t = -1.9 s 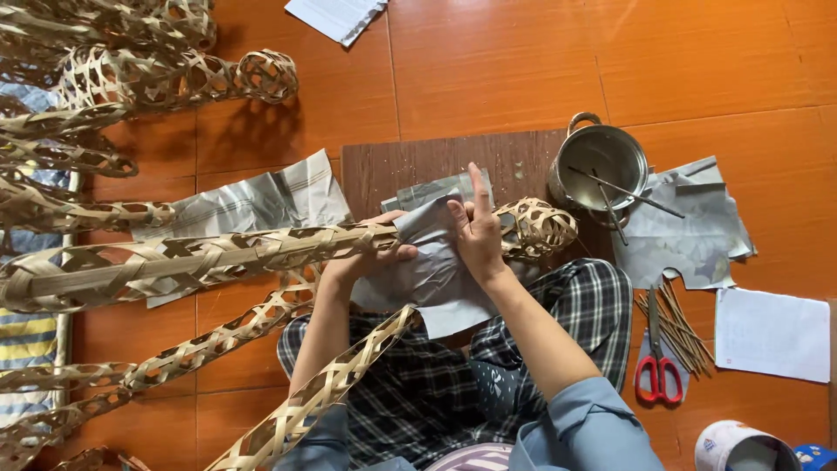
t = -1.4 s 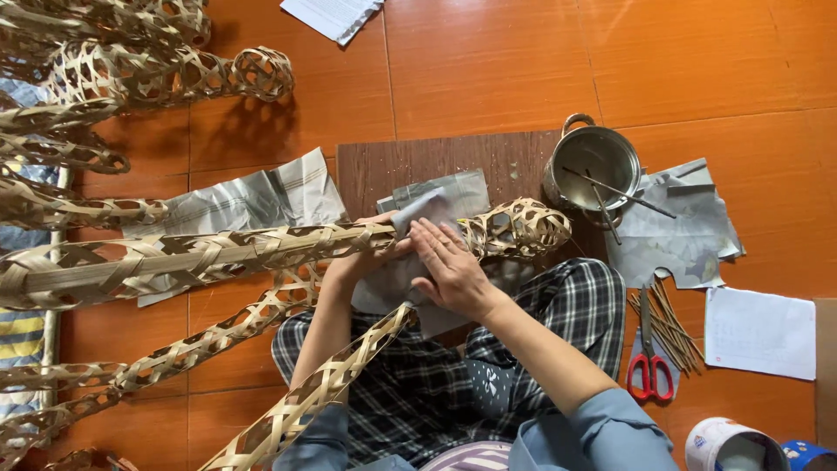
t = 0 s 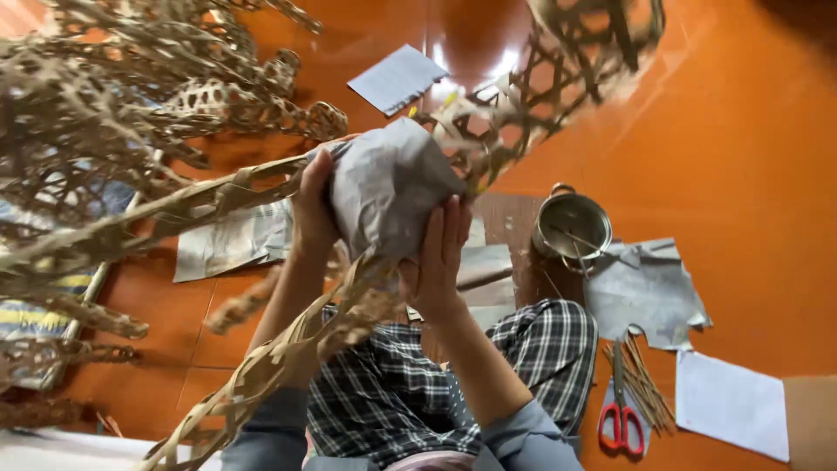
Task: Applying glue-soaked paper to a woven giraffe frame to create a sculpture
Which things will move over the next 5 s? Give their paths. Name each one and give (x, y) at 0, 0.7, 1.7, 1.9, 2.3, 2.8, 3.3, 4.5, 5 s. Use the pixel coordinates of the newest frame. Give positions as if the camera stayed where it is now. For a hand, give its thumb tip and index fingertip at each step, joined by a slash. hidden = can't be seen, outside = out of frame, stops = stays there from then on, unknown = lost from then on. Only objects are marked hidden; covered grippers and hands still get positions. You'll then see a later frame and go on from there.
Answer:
woven bamboo giraffe frame: (399, 222) (377, 254) (376, 248) (378, 246) (376, 242) (371, 176) (438, 210) (376, 158) (376, 158)
crumpled grey paper sheet: (390, 190) (377, 221) (356, 197) (360, 189) (359, 194) (310, 107) (404, 185) (349, 141) (349, 141)
grey paper sheet with brown stripe: (484, 281) (484, 281) (484, 281) (484, 281) (484, 281) (484, 281) hidden (479, 263) (470, 259)
pair of wooden chopsticks: (582, 251) (582, 251) (582, 251) (582, 251) (582, 251) (582, 251) (582, 251) (582, 236) (561, 237)
left hand: (335, 143)/(347, 133) (314, 200)/(325, 191) (274, 179)/(301, 182) (274, 185)/(299, 187) (271, 182)/(299, 182) (230, 98)/(182, 74) (340, 189)/(365, 179) (447, 302)/(439, 302) (451, 292)/(447, 285)
right hand: (407, 265)/(433, 209) (428, 259)/(448, 225) (408, 273)/(424, 256) (395, 261)/(407, 270) (414, 240)/(450, 188) (507, 225)/(513, 195) (500, 297)/(482, 287) (593, 261)/(591, 248) (500, 263)/(516, 240)

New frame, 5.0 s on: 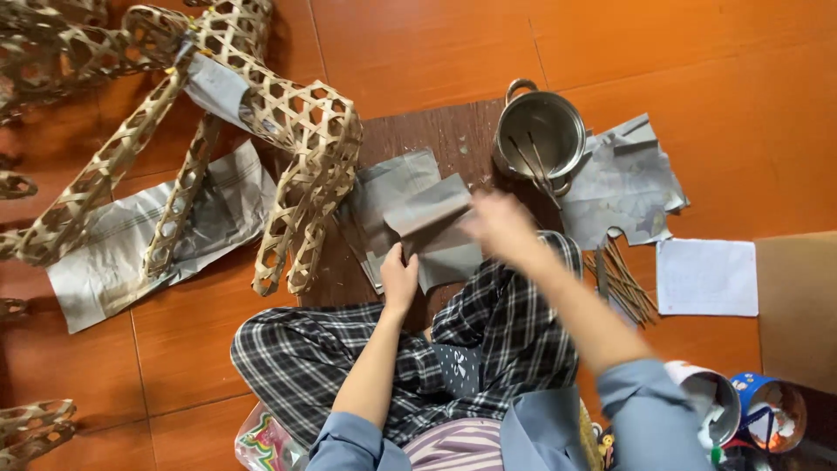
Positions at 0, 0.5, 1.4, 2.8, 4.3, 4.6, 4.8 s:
grey paper sheet with brown stripe: (432, 229) (388, 224) (417, 201) (376, 217) (401, 215) (393, 211) (392, 210)
pair of wooden chopsticks: (536, 167) (536, 167) (544, 141) (403, 279) (442, 250) (412, 209) (404, 211)
left hand: (417, 257)/(410, 249) (371, 234)/(359, 227) (398, 242)/(378, 238) (385, 239)/(385, 246) (402, 257)/(395, 248) stops
right hand: (468, 221)/(481, 187) (438, 191)/(429, 183) (565, 163)/(567, 155) (448, 317)/(431, 285) (473, 288)/(466, 265) (440, 238)/(426, 214) (437, 256)/(421, 229)

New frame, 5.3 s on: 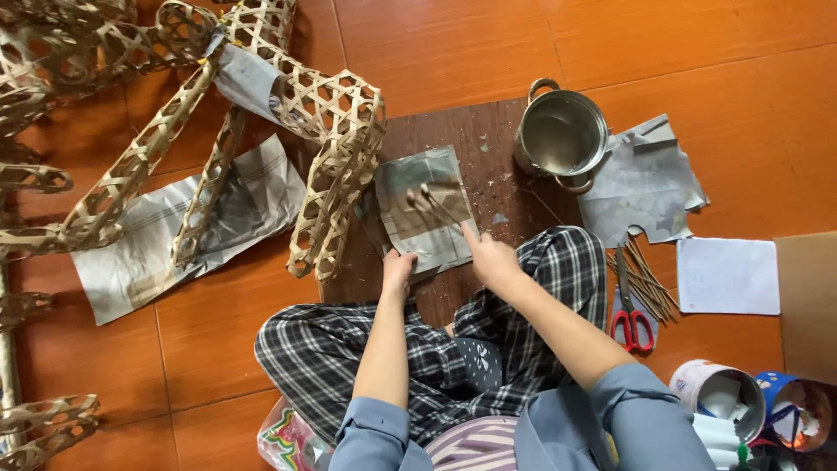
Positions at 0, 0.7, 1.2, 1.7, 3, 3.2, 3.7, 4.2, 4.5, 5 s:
grey paper sheet with brown stripe: (425, 209) (430, 214) (431, 213) (432, 215) (449, 328) (442, 258) (452, 235) (454, 235) (453, 233) (441, 229)
pair of wooden chopsticks: (441, 213) (451, 279) (586, 166) stops
left hand: (420, 256)/(414, 249) (410, 244)/(411, 245) (417, 238)/(417, 241) (412, 241)/(418, 243) (395, 286)/(411, 276) (349, 233)/(387, 241) (400, 223)/(400, 229) stops
right hand: (485, 247)/(468, 215) (499, 320)/(482, 293) (521, 193)/(523, 179) (478, 225)/(466, 198) (476, 244)/(491, 262) (475, 190)/(485, 208) (478, 154)/(491, 178) (468, 140)/(494, 124) (437, 189)/(468, 156) (444, 186)/(498, 166)

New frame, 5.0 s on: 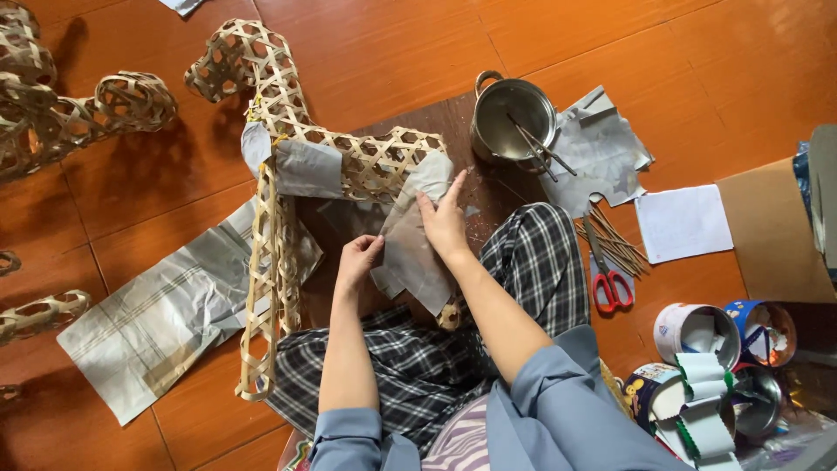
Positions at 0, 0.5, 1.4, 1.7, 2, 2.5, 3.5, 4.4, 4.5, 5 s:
woven bamboo giraffe frame: (351, 166) (350, 166) (353, 166) (353, 167) (352, 167) (353, 168) (355, 166) (340, 89) stops
grey paper sheet with brown stripe: (418, 235) (435, 203) (434, 223) (430, 222) (432, 220) (433, 217) (429, 203) (430, 97) stops
grey paper sheet with thin lines: (360, 222) (360, 222) (360, 222) (360, 222) (360, 222) (360, 222) (360, 222) (360, 222) (360, 222) (393, 215)
pair of wooden chopsticks: (538, 147) (538, 147) (538, 147) (538, 147) (538, 147) (538, 147) (538, 147) (538, 147) (522, 129) (506, 143)
left hand: (383, 238)/(382, 239) (444, 210)/(415, 193) (468, 217)/(431, 193) (461, 220)/(441, 203) (462, 216)/(441, 209) (451, 210)/(442, 214) (448, 216)/(413, 200) (382, 265)/(366, 266) (383, 262)/(362, 265) (372, 265)/(362, 265)
right hand: (415, 195)/(462, 166) (447, 184)/(461, 184) (478, 198)/(473, 191) (453, 238)/(456, 228) (457, 231)/(461, 224) (456, 225)/(455, 217) (468, 149)/(471, 130) (501, 154)/(501, 137) (524, 160)/(529, 139) (529, 163)/(530, 163)

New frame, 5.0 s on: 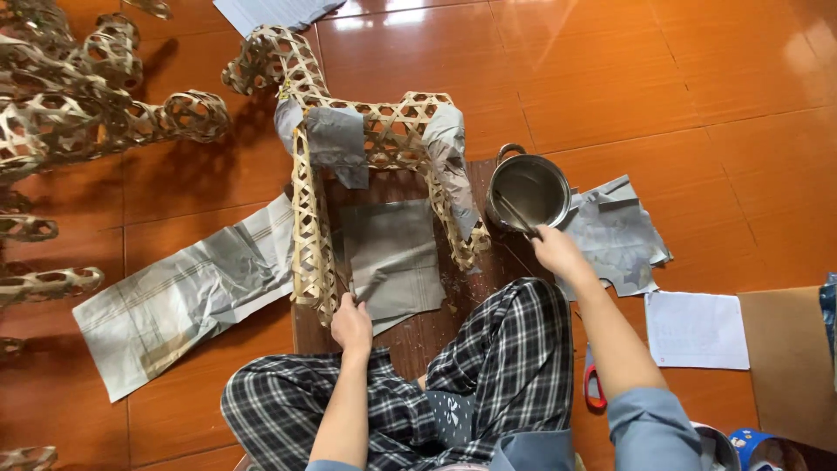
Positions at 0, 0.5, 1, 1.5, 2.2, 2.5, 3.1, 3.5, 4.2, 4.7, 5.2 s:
grey paper sheet with thin lines: (394, 262) (378, 276) (376, 271) (385, 266) (383, 262) (394, 264) (406, 263) (393, 268) (368, 263) (375, 261) (379, 261)
pair of wooden chopsticks: (518, 216) (500, 258) (384, 244) (430, 325) (417, 234) (497, 199) (518, 224) (525, 222) (399, 243) (373, 255) (369, 229)
left hand: (364, 305)/(355, 303) (377, 309)/(372, 306) (375, 309)/(378, 307) (382, 302)/(382, 301) (393, 312)/(385, 310) (392, 316)/(385, 311) (383, 305)/(381, 303) (384, 305)/(381, 299) (380, 315)/(381, 306) (380, 318)/(382, 310) (384, 310)/(380, 305)
right hand: (536, 240)/(537, 240) (513, 292)/(506, 272) (407, 283)/(393, 259) (456, 365)/(453, 350) (434, 275)/(433, 247) (504, 266)/(503, 241) (529, 239)/(527, 239) (552, 272)/(540, 257) (423, 288)/(411, 259) (412, 285)/(389, 263) (407, 282)/(392, 256)

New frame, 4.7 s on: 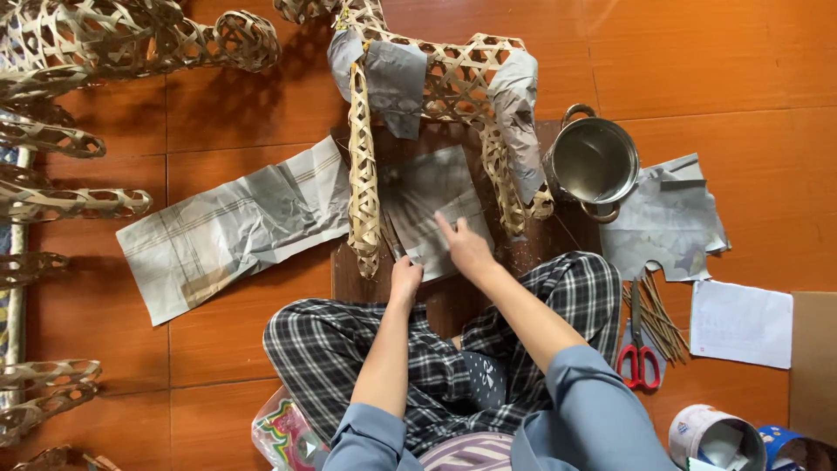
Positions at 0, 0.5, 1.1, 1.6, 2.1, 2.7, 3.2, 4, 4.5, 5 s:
grey paper sheet with thin lines: (434, 209) (432, 209) (435, 214) (438, 219) (434, 214) (439, 214) (444, 219) (450, 214) (505, 197) (500, 206)
pair of wooden chopsticks: (421, 207) (434, 186) (480, 329) (485, 249) (485, 216) (531, 209) (597, 211) (632, 278) stops
left hand: (421, 271)/(422, 264) (423, 264)/(418, 259) (425, 265)/(422, 262) (429, 269)/(423, 261) (426, 266)/(420, 261) (428, 264)/(422, 260) (437, 257)/(437, 260) (436, 247)/(413, 252) (426, 276)/(425, 272) (464, 268)/(454, 244)
right hand: (457, 241)/(437, 216) (456, 237)/(444, 208) (489, 340)/(487, 323) (489, 271)/(485, 241) (482, 252)/(479, 218) (509, 238)/(504, 199) (587, 232)/(598, 206) (469, 228)/(464, 221) (553, 173)/(554, 161) (567, 194)/(571, 182)

